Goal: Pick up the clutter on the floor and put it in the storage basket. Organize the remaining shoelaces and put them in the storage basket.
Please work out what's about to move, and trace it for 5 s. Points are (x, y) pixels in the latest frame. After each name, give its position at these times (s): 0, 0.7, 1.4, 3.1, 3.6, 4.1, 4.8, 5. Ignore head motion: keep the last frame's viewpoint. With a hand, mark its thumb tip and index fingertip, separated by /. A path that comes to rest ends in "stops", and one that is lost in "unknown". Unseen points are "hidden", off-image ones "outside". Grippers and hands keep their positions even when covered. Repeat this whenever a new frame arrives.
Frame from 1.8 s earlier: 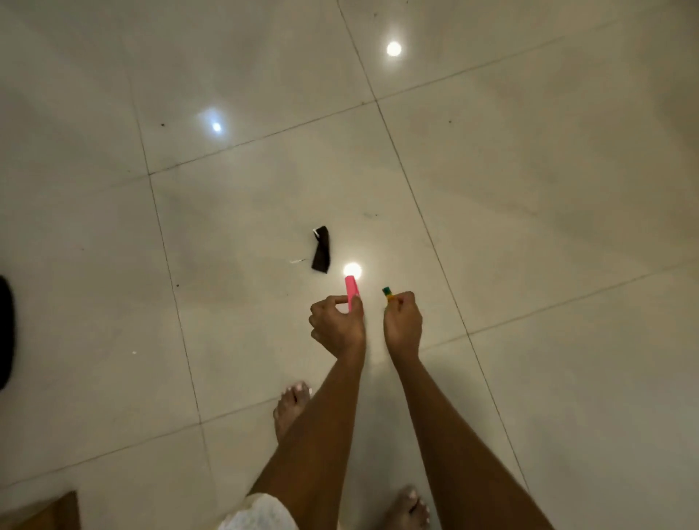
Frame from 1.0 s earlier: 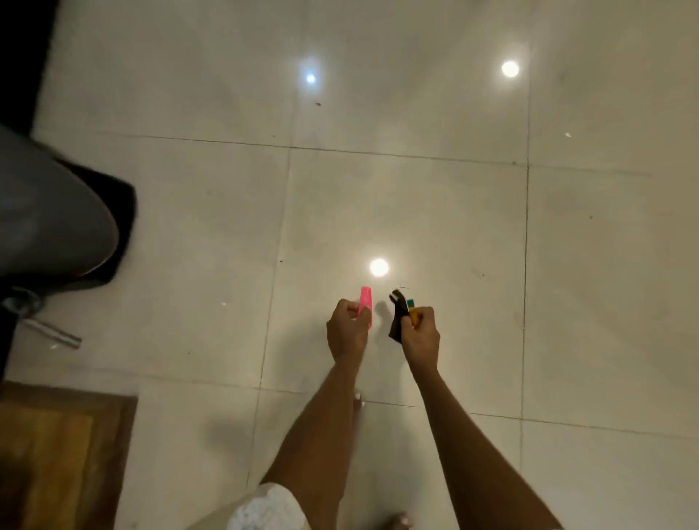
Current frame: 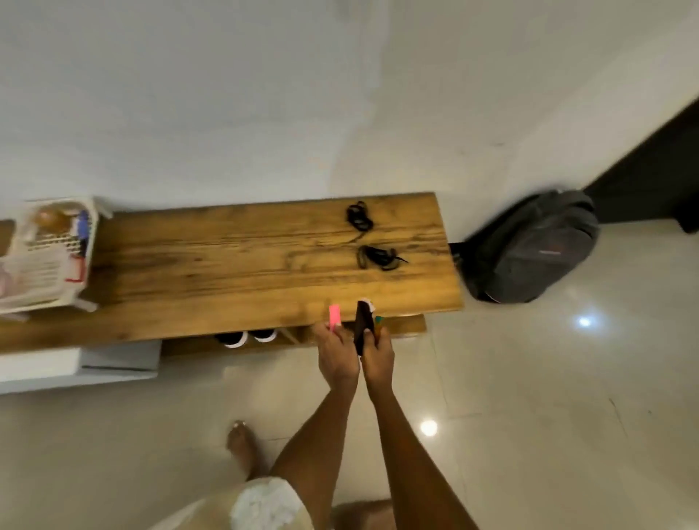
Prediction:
pink highlighter: (334, 318) (36, 235) (4, 240) (80, 217) (77, 224) stops
black folded sunglasses: (364, 326) (73, 235) (34, 249) (48, 246) stops
yellow marker with green tip: (379, 325) (88, 229) (48, 240) hidden hidden hidden hidden hidden
black shoelace: (379, 258) (379, 258) (379, 258) (379, 258) (379, 258) (379, 258) (370, 245) (335, 210)
left hand: (333, 326)/(331, 330) (15, 228)/(24, 241) outside (58, 217)/(71, 227) (125, 219)/(136, 221) (338, 252)/(340, 251) (336, 240)/(344, 225) (316, 190)/(330, 179)
right hand: (367, 334)/(366, 334) (77, 232)/(87, 237) (33, 245)/(50, 239) unknown

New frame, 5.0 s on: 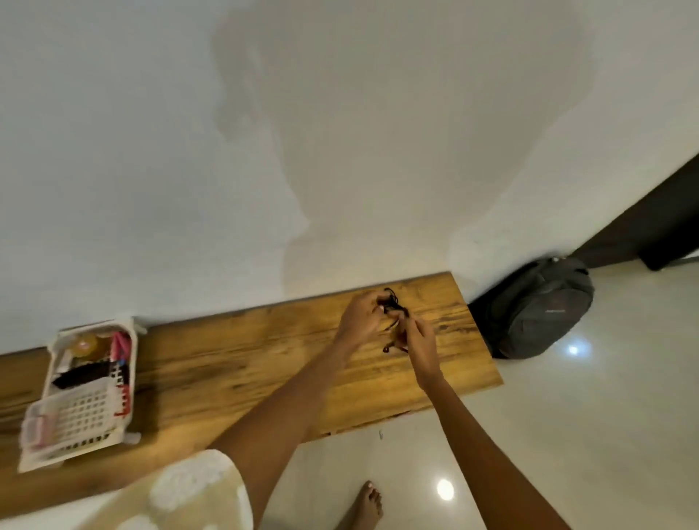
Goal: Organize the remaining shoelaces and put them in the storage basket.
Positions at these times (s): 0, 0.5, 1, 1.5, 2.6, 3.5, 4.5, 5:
black shoelace: (396, 322) (317, 259) (385, 140) (428, 83) (344, 162) (324, 149) outside outside
left hand: (379, 308)/(388, 295) (309, 165)/(333, 188) outside outside (328, 34)/(303, 84) outside outside outside
right hand: (405, 317)/(390, 324) (346, 164)/(305, 151) outside outside (351, 93)/(343, 96) (294, 42)/(280, 74) outside/(232, 40) outside/(295, 3)

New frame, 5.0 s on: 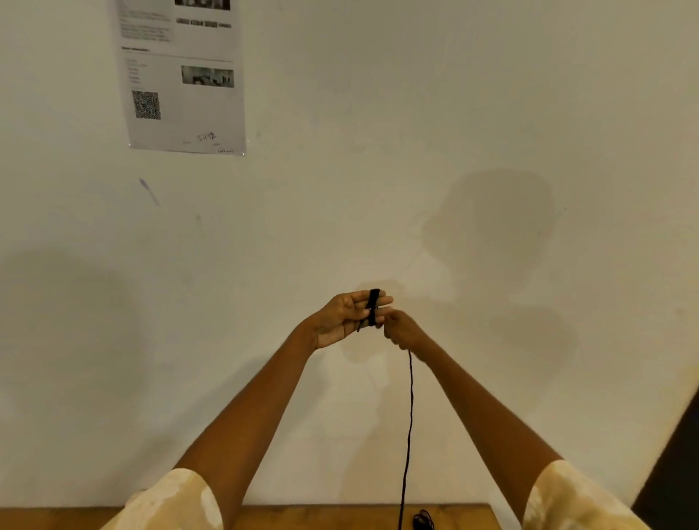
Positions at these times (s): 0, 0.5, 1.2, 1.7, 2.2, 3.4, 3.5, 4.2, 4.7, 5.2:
black shoelace: (372, 307) (376, 308) (358, 316) (354, 298) (367, 316) (347, 320) (349, 333) (309, 419) (189, 527) outside
left hand: (368, 315)/(383, 297) (368, 325)/(385, 299) (348, 329)/(368, 308) (346, 321)/(362, 289) (353, 335)/(384, 311) (345, 313)/(359, 311) (348, 314)/(365, 329) (299, 388)/(310, 410) (179, 511)/(189, 517) outside
right hand: (381, 316)/(379, 327) (372, 277)/(383, 295) (360, 292)/(367, 305) (359, 331)/(351, 343) (378, 272)/(378, 287) (354, 336)/(349, 336) (352, 330)/(356, 337) (307, 398)/(299, 416) (187, 524)/outside outside

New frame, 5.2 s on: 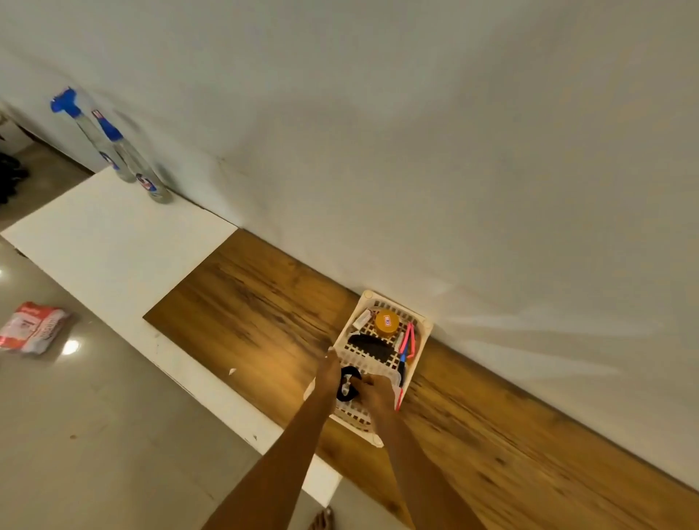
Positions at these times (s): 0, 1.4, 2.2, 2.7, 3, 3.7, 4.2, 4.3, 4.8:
black shoelace: (348, 384) (394, 398) (394, 398) (394, 398) hidden hidden hidden hidden hidden
left hand: (333, 351)/(347, 363) outside outside outside unknown
right hand: (352, 377)/(353, 382) outside outside outside unknown

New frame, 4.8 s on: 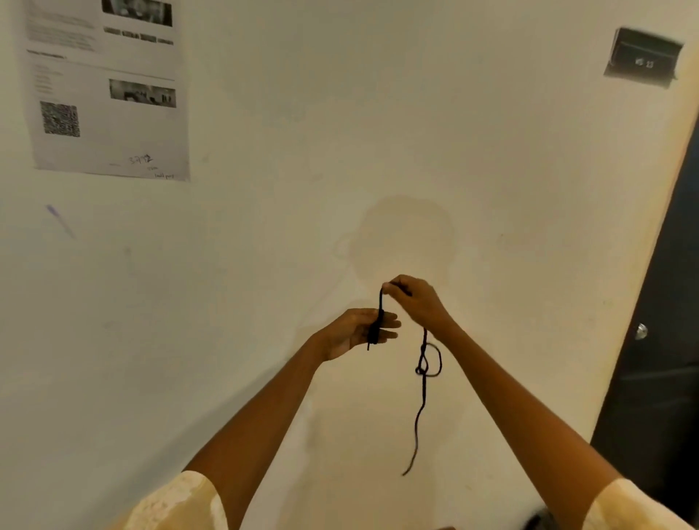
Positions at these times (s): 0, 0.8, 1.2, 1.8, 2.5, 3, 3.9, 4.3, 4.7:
black shoelace: (376, 328) (369, 322) (354, 307) (358, 356) (361, 368) (351, 371) (322, 421) (332, 403) (325, 398)
left hand: (378, 313)/(395, 316) (369, 307)/(388, 311) (350, 291)/(367, 294) (354, 335)/(362, 351) (343, 360)/(352, 371) (349, 372)/(357, 378) (315, 383)/(320, 396) (335, 381)/(340, 397) (334, 378)/(342, 394)
right hand: (385, 283)/(384, 294) (382, 280)/(382, 288) (381, 363)/(375, 371) (374, 385)/(381, 386) (364, 364)/(354, 376) (353, 376)/(359, 385) (393, 408)/(399, 419) (350, 390)/(343, 392) (357, 376)/(352, 388)

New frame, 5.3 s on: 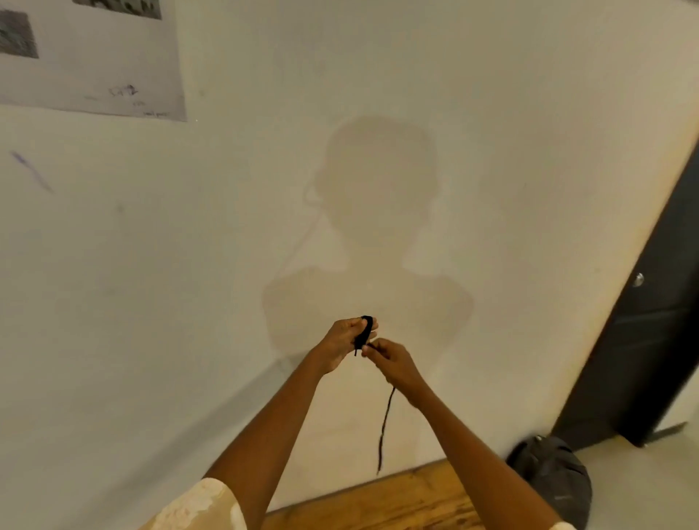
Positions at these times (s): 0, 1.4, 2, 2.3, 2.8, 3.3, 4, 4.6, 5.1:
black shoelace: (364, 332) (310, 365) (302, 348) (302, 357) (301, 387) (288, 441) outside outside outside
left hand: (367, 323)/(377, 324) (312, 354)/(326, 358) (296, 336)/(314, 335) (293, 344)/(308, 337) (302, 372)/(312, 382) (288, 411)/(293, 432) outside outside outside
right hand: (366, 346)/(367, 361) (302, 376)/(303, 388) (318, 358)/(305, 372) (316, 357)/(297, 361) (302, 391)/(311, 394) (280, 436)/(287, 451) outside outside outside

